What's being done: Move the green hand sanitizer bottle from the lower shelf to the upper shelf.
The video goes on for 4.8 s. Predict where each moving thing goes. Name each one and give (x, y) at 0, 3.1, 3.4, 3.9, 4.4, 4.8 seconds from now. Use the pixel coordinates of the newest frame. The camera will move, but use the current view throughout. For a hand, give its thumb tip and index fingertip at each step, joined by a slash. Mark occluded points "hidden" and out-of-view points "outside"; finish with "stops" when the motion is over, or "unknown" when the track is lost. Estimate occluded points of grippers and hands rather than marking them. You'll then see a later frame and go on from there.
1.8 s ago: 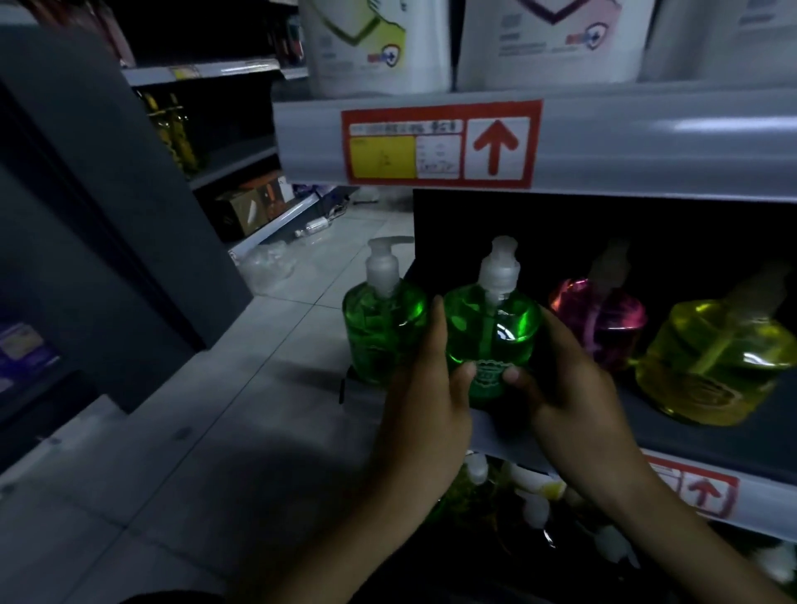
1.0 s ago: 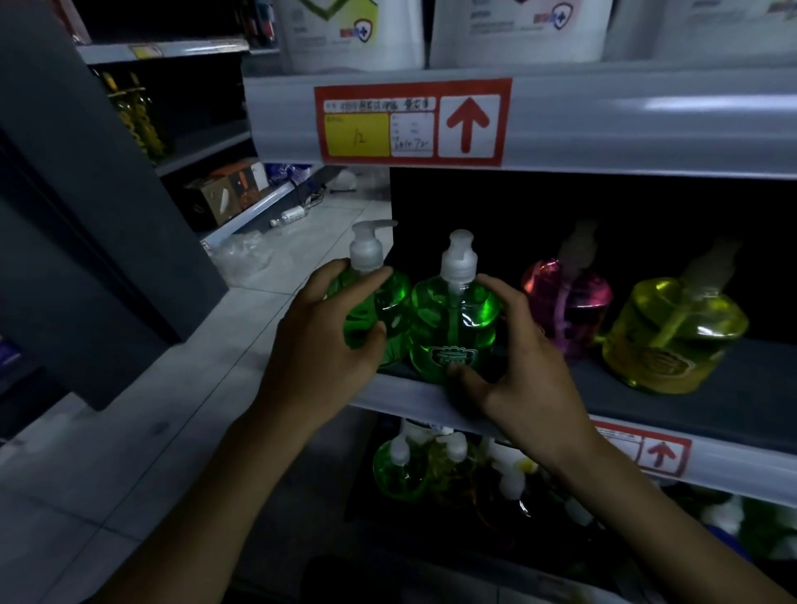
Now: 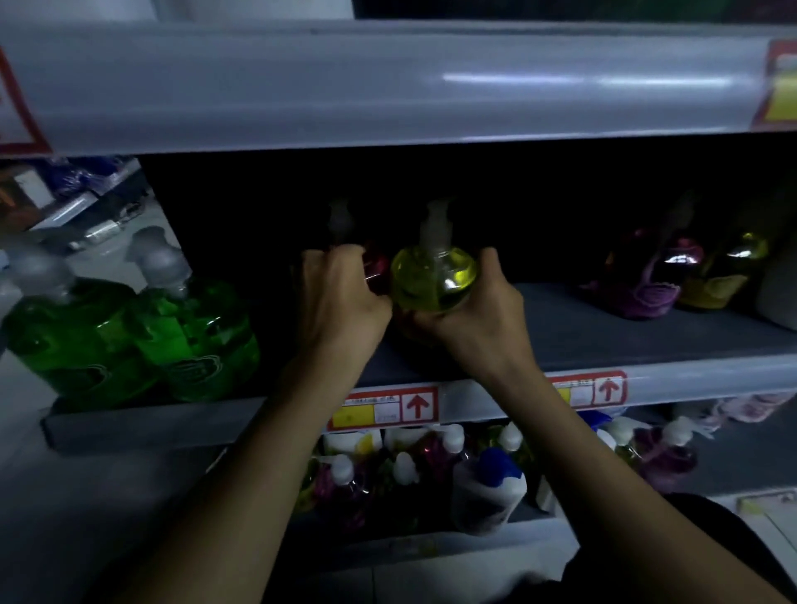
green pump bottle: (72, 342) (72, 342) (72, 342) (72, 342) (77, 341) (81, 325)
green pump bottle: hidden (381, 387) (386, 328) (321, 321) (315, 324) (310, 317)
pink pump bottle: (355, 271) (491, 291) stops
yellow pump bottle: (433, 286) (566, 299) stops
left hand: (384, 296)/(366, 260) (348, 437)/(377, 397) (368, 343)/(369, 309) outside (116, 363)/(88, 278) (179, 368)/(128, 277)
right hand: (395, 309)/(451, 266) (364, 314)/(351, 265) (386, 245)/(379, 226) (288, 268)/(306, 234) (272, 347)/(292, 258) (264, 366)/(242, 286)

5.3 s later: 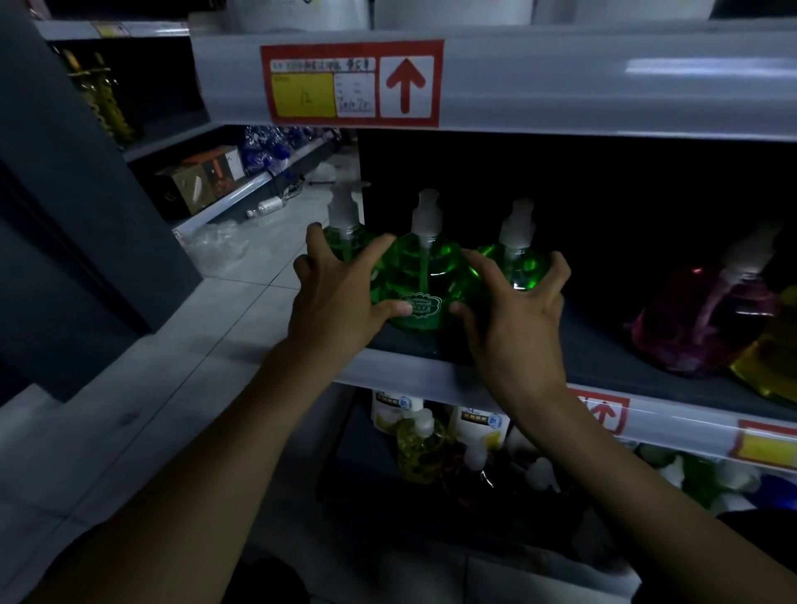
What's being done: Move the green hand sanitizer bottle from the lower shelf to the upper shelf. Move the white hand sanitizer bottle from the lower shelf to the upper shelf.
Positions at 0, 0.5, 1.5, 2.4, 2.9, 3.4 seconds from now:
green pump bottle: (511, 281) (511, 274) (480, 286) stops
white bottle with blue pump and pink label: hidden hidden (649, 537) (757, 523) outside outside
left hand: (408, 303)/(389, 231) (415, 299)/(393, 236) (613, 517)/(621, 484) (757, 543)/(711, 453) outside (684, 64)/outside
right hand: (461, 300)/(472, 245) (466, 314)/(481, 243) (692, 582)/(699, 543) (771, 498)/(739, 440) unknown

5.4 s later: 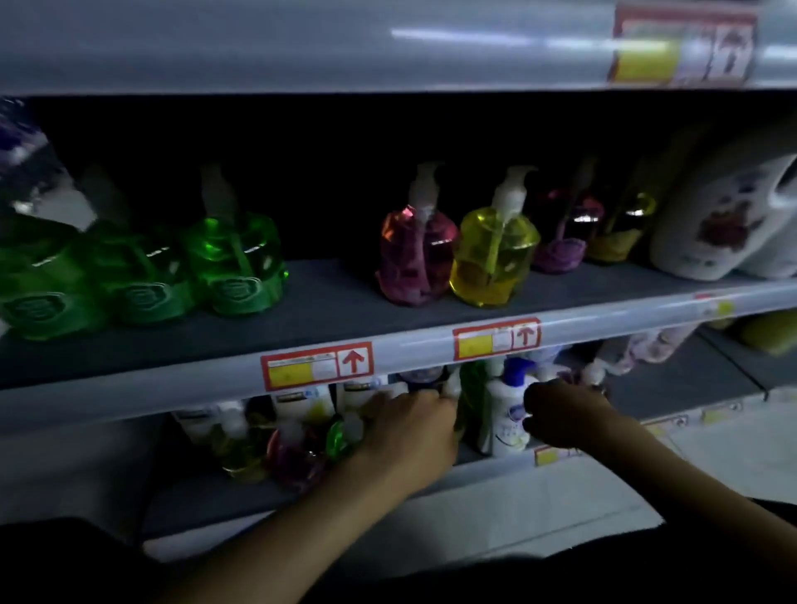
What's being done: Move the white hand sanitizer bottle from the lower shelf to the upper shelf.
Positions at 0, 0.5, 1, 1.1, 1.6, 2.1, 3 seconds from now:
white bottle with blue pump and green label: (508, 412) (510, 404) (507, 413) (507, 421) (518, 412) hidden outside
left hand: (443, 420)/(442, 414) (494, 411)/(483, 391) (498, 423)/(484, 390) (494, 432)/(488, 398) (499, 415)/(506, 365) outside outside
right hand: (522, 414)/(529, 421) (536, 422)/(541, 386) (519, 429)/(528, 382) (519, 435)/(531, 386) (535, 413)/(532, 365) outside outside

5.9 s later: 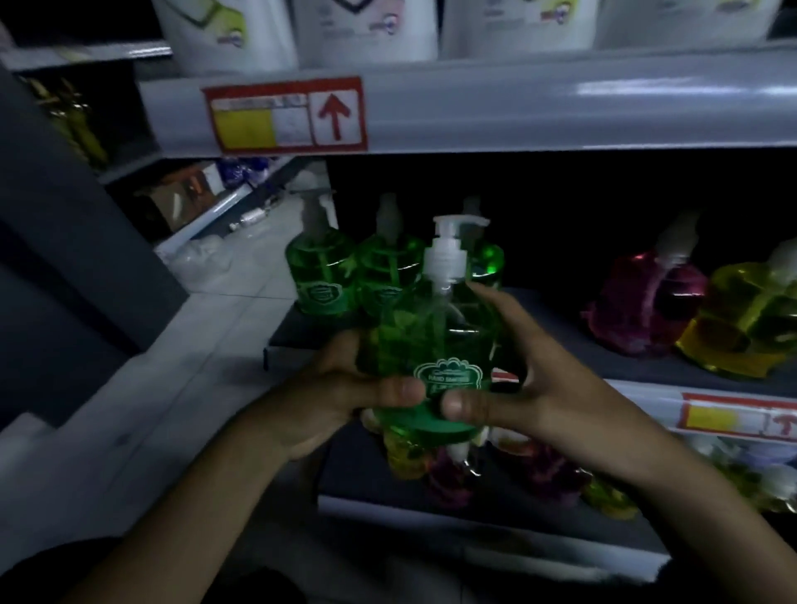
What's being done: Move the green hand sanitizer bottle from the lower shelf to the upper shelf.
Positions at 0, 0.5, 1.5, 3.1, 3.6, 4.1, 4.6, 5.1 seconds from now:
green pump bottle: (323, 270) (323, 270) (325, 231) (336, 244) stops
green pump bottle: (438, 359) (318, 312) (313, 293) stops
green pump bottle: hidden hidden hidden (697, 477) (695, 468) (719, 499) outside (716, 443)
left hand: (415, 404)/(420, 341) (301, 339)/(310, 282) (312, 215)/(333, 229) (468, 511)/(454, 520) (682, 535)/(680, 507) (655, 508)/(652, 479) (707, 505)/(745, 555) (661, 466)/(671, 417)
right hand: (445, 416)/(450, 290) (301, 355)/(331, 253) (299, 327)/(333, 239) (559, 551)/(553, 517) (711, 480)/(706, 423) (723, 466)/(725, 449) outside (752, 345)/(753, 265)

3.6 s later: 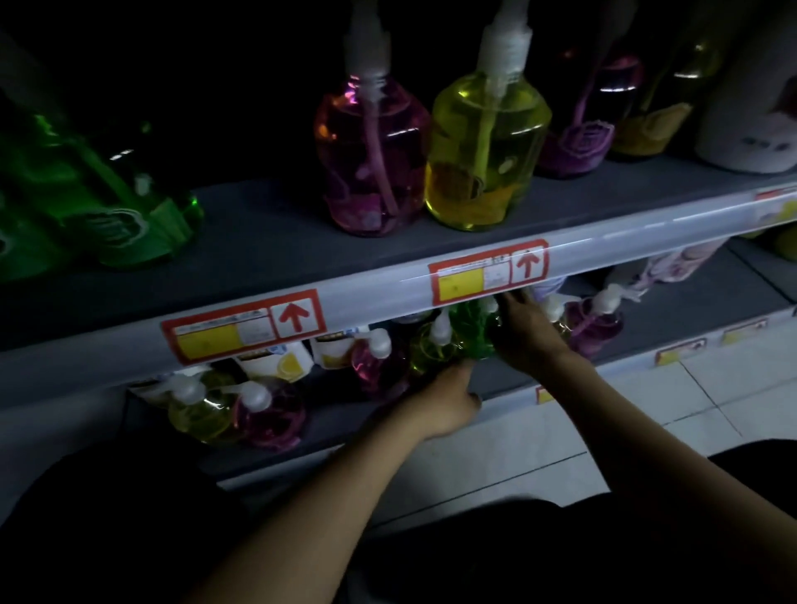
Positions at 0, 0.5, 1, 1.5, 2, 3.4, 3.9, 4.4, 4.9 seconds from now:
green pump bottle: (19, 224) (19, 224) (19, 224) (19, 224) (19, 224) (19, 224) outside outside outside
green pump bottle: (118, 199) (118, 199) (118, 199) (118, 199) (118, 199) (118, 199) (118, 199) (83, 183) (147, 178)
green pump bottle: (476, 328) (491, 353) (507, 457) (187, 425) outside outside outside outside outside
left hand: (476, 391)/(475, 364) (454, 376)/(454, 347) (460, 378)/(500, 407) (210, 463)/(312, 333) outside outside unknown
right hand: (496, 330)/(488, 277) (498, 316)/(500, 299) (520, 332)/(531, 346) (365, 182)/(375, 35) outside outside unknown

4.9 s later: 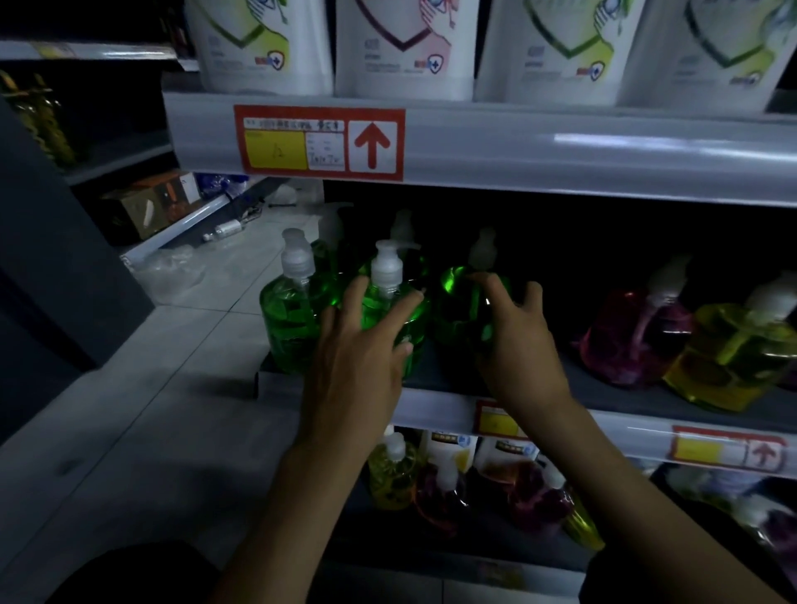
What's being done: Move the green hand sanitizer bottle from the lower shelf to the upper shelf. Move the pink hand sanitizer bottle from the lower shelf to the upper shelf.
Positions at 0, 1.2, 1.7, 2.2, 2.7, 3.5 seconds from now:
pink pump bottle: (635, 336) (635, 336) (635, 336) (648, 333) (653, 330) (576, 315)
yellow pump bottle: (732, 355) (732, 355) (732, 355) (736, 350) (749, 345) (754, 343)
left hand: (405, 342)/(415, 287) (715, 519)/(712, 518) (668, 358)/(674, 331) (680, 351)/(651, 299) (694, 372)/(662, 302) (556, 342)/(562, 275)
right hand: (466, 331)/(469, 273) (788, 537)/(763, 528) outside (712, 361)/outside (730, 377)/(764, 321) (588, 339)/(611, 293)

